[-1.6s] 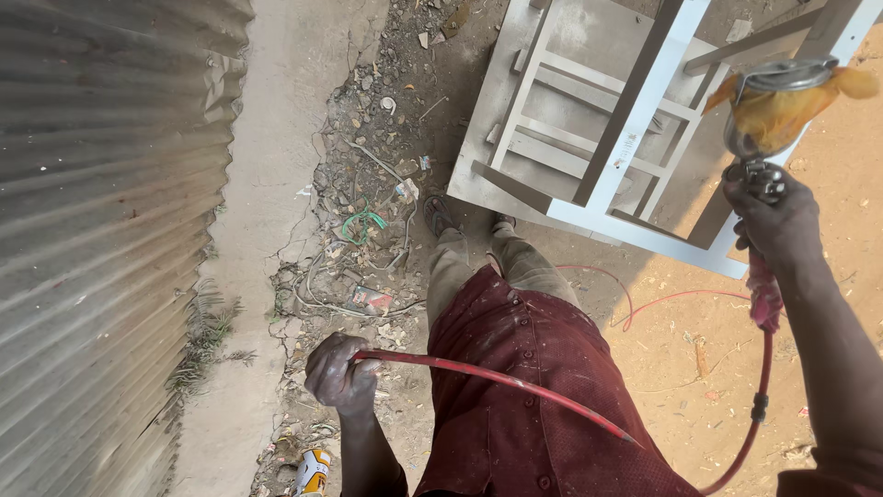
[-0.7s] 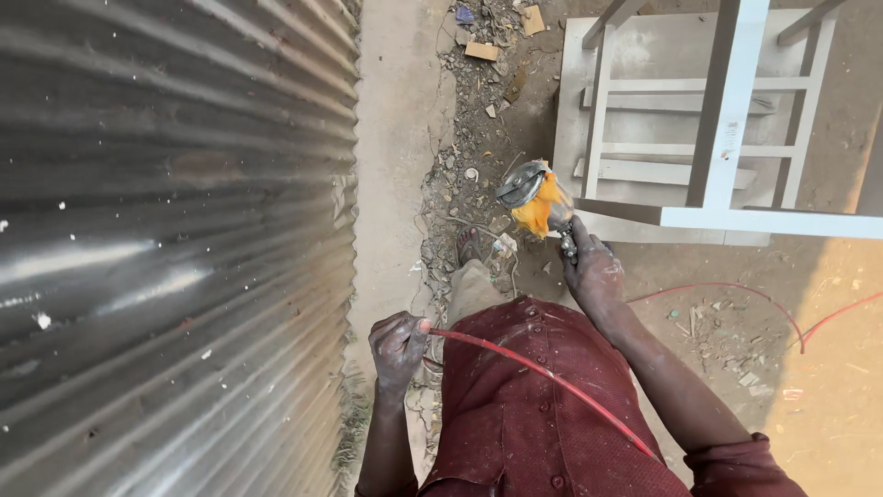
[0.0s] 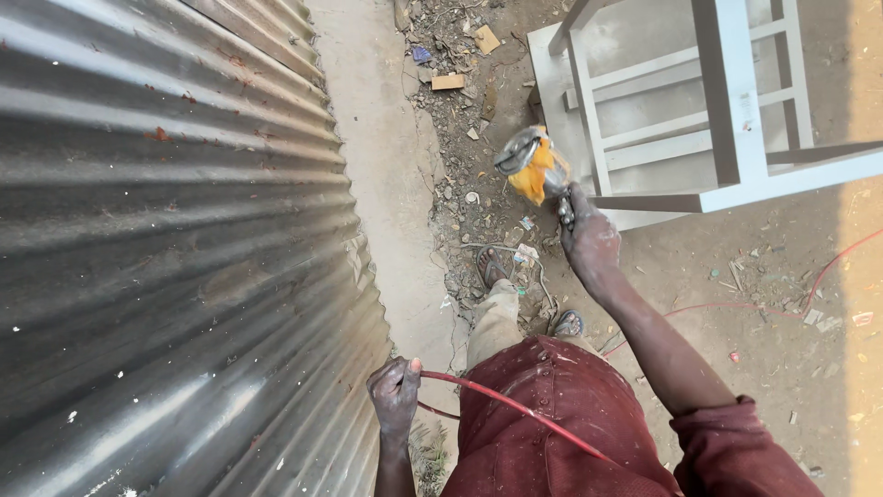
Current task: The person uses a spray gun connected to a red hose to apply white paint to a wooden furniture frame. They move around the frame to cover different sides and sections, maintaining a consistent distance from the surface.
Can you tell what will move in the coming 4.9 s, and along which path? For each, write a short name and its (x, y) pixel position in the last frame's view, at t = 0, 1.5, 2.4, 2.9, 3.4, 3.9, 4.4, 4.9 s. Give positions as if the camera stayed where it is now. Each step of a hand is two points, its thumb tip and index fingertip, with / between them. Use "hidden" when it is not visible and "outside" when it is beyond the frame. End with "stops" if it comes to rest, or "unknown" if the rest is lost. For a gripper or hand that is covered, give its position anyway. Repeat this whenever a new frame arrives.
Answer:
spray gun with yellow cloth: (544, 174) outside outside outside outside outside outside outside
red air hose: (517, 406) (879, 369) (777, 387) outside outside outside outside outside
left hand: (417, 358)/(408, 379) (726, 428)/(746, 454) (648, 393)/(635, 421) (624, 491)/(608, 482) outside/(634, 496) outside/(662, 495) outside (723, 473)/(699, 466)
right hand: (568, 217)/(574, 181) outside outside outside outside outside outside outside

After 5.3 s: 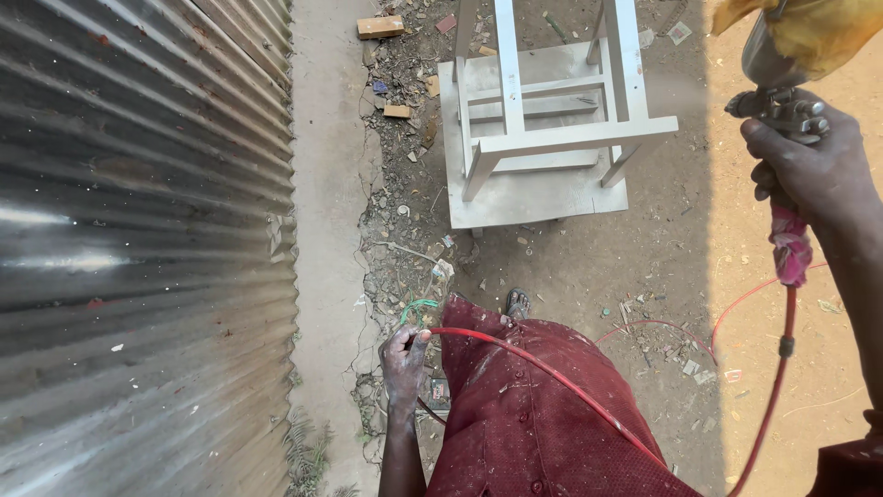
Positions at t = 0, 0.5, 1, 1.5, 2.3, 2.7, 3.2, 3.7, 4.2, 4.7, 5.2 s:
spray gun with yellow cloth: (784, 76) (798, 122) outside outside (775, 16) outside outside outside outside outside outside
red air hose: (566, 382) (536, 369) (541, 343) (567, 319) (556, 336) (630, 309) (674, 285) (654, 285) (664, 281) (683, 267) (687, 274)
left hand: (428, 332)/(423, 341) (411, 302)/(405, 307) (393, 299)/(392, 311) (403, 301)/(403, 309) (411, 297)/(408, 310) (449, 308)/(448, 317) (503, 305)/(496, 313) (489, 348)/(485, 353) (496, 344)/(493, 355) (527, 305)/(516, 320) (527, 338)/(517, 351)
right hand: (746, 133)/(747, 115) (753, 177)/(752, 159) outside outside (743, 82)/(749, 77) outside outside outside outside outside outside

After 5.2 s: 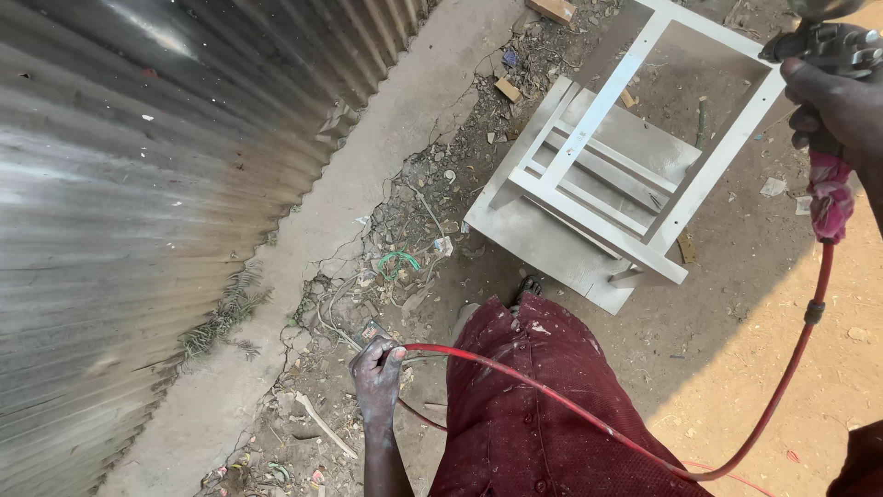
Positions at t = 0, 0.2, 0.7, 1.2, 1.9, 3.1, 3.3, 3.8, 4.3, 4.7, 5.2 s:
spray gun with yellow cloth: (828, 39) (777, 96) (682, 149) (789, 41) (752, 187) (867, 48) (842, 60) (844, 92) (824, 142) (765, 176) (727, 160)
red air hose: (566, 402) (551, 409) (523, 420) (542, 413) (652, 407) (737, 417) (780, 400) (783, 395) (702, 375) (525, 363) (456, 331)
left hand: (408, 348)/(397, 352) (402, 347)/(390, 351) (386, 365)/(376, 365) (387, 377)/(379, 380) (536, 400)/(514, 401) (673, 447)/(651, 457) (684, 440)/(655, 451) (700, 435)/(668, 439) (595, 401)/(574, 406) (384, 356)/(378, 353) (315, 299)/(308, 300)
right hand: (792, 68)/(791, 69) (740, 148)/(739, 138) (661, 214)/(662, 210) (754, 58)/(750, 65) (732, 242)/(739, 246) (813, 107)/(819, 101) (802, 120)/(808, 113) (800, 159)/(801, 149) (780, 208)/(763, 189) (692, 215)/(702, 198) (652, 175)/(670, 162)

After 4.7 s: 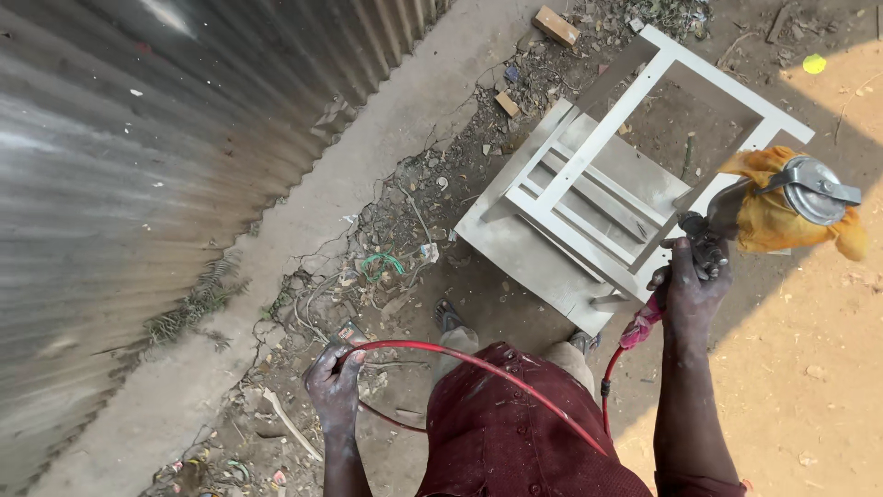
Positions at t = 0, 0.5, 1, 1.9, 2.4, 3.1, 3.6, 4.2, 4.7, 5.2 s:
spray gun with yellow cloth: (752, 214) (718, 196) (746, 195) (669, 140) (553, 142) (571, 81) (592, 70) (555, 116) (546, 94) (626, 22)
red air hose: (504, 376) (438, 337) (435, 265) (373, 135) (378, 135) (433, 74) (441, 51) (426, 43) (430, 44) (446, 38)
left hand: (362, 357)/(357, 354) (296, 293)/(288, 293) (306, 200)/(297, 199) (328, 45)/(322, 41) (366, 31)/(364, 28) outside outside outside outside outside
right hand: (680, 245)/(690, 229) (646, 202)/(664, 191) (669, 200)/(688, 201) (600, 131)/(621, 129) (505, 121)/(508, 138) (554, 45)/(543, 57) (581, 27)/(571, 44) (522, 101)/(526, 117) (515, 92)/(530, 101) (589, 39)/(618, 46)

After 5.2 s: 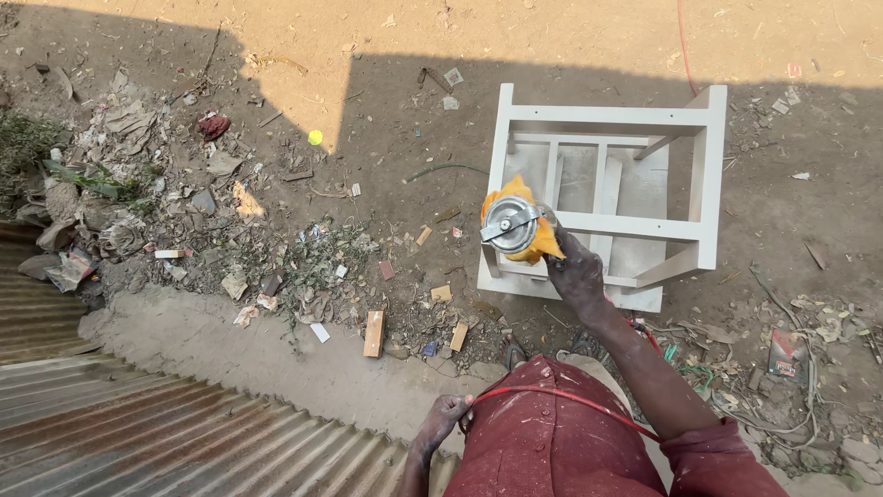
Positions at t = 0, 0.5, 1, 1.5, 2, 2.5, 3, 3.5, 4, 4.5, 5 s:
spray gun with yellow cloth: (521, 232) (602, 207) (632, 215) (587, 219) (542, 132) (567, 150) (553, 117) (552, 183) (509, 328) (459, 352) (470, 393)
red air hose: (573, 396) (582, 413) (577, 408) (476, 335) (406, 313) (394, 298) (388, 300) (399, 296) (392, 269) (390, 302) (373, 307)
left hand: (472, 394)/(472, 418) (477, 381)/(473, 404) (474, 371)/(470, 394) (401, 303)/(392, 322) (354, 234)/(344, 252) (354, 219)/(341, 232) (357, 210)/(341, 225) (365, 234)/(350, 250) (339, 242)/(333, 249) (312, 265)/(312, 266) (313, 281)/(311, 285)
right hand: (546, 255)/(553, 224) (610, 255)/(636, 228) (631, 259)/(657, 240) (557, 247)/(579, 234) (529, 168)/(561, 160) (536, 191)/(575, 182) (539, 172)/(582, 142) (528, 227)/(567, 217) (457, 299)/(465, 295) (423, 322)/(432, 323) (424, 374)/(432, 375)

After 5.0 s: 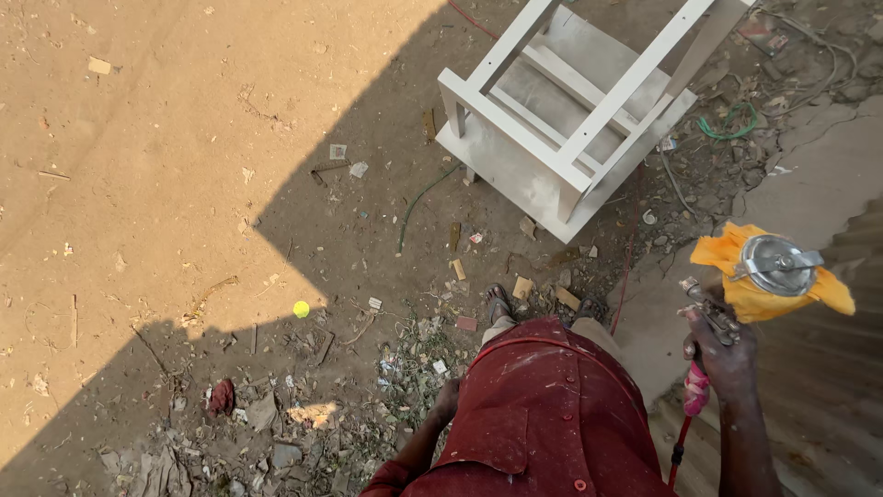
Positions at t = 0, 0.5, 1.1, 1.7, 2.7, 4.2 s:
spray gun with yellow cloth: (752, 284) (799, 289) (682, 313) (643, 289) (735, 242) (717, 105)
red air hose: (545, 342) (596, 362) (529, 408) (542, 429) (563, 402) (709, 357)
left hand: (484, 384)/(483, 389) (535, 411)/(524, 417) (510, 425)/(506, 427) (499, 435)/(492, 437) (529, 414)/(520, 416) (696, 389)/(687, 402)
right hand: (693, 321)/(697, 314) (714, 301)/(707, 293) (663, 331)/(670, 314) (627, 312)/(623, 298) (685, 273)/(694, 273) (732, 156)/(720, 145)

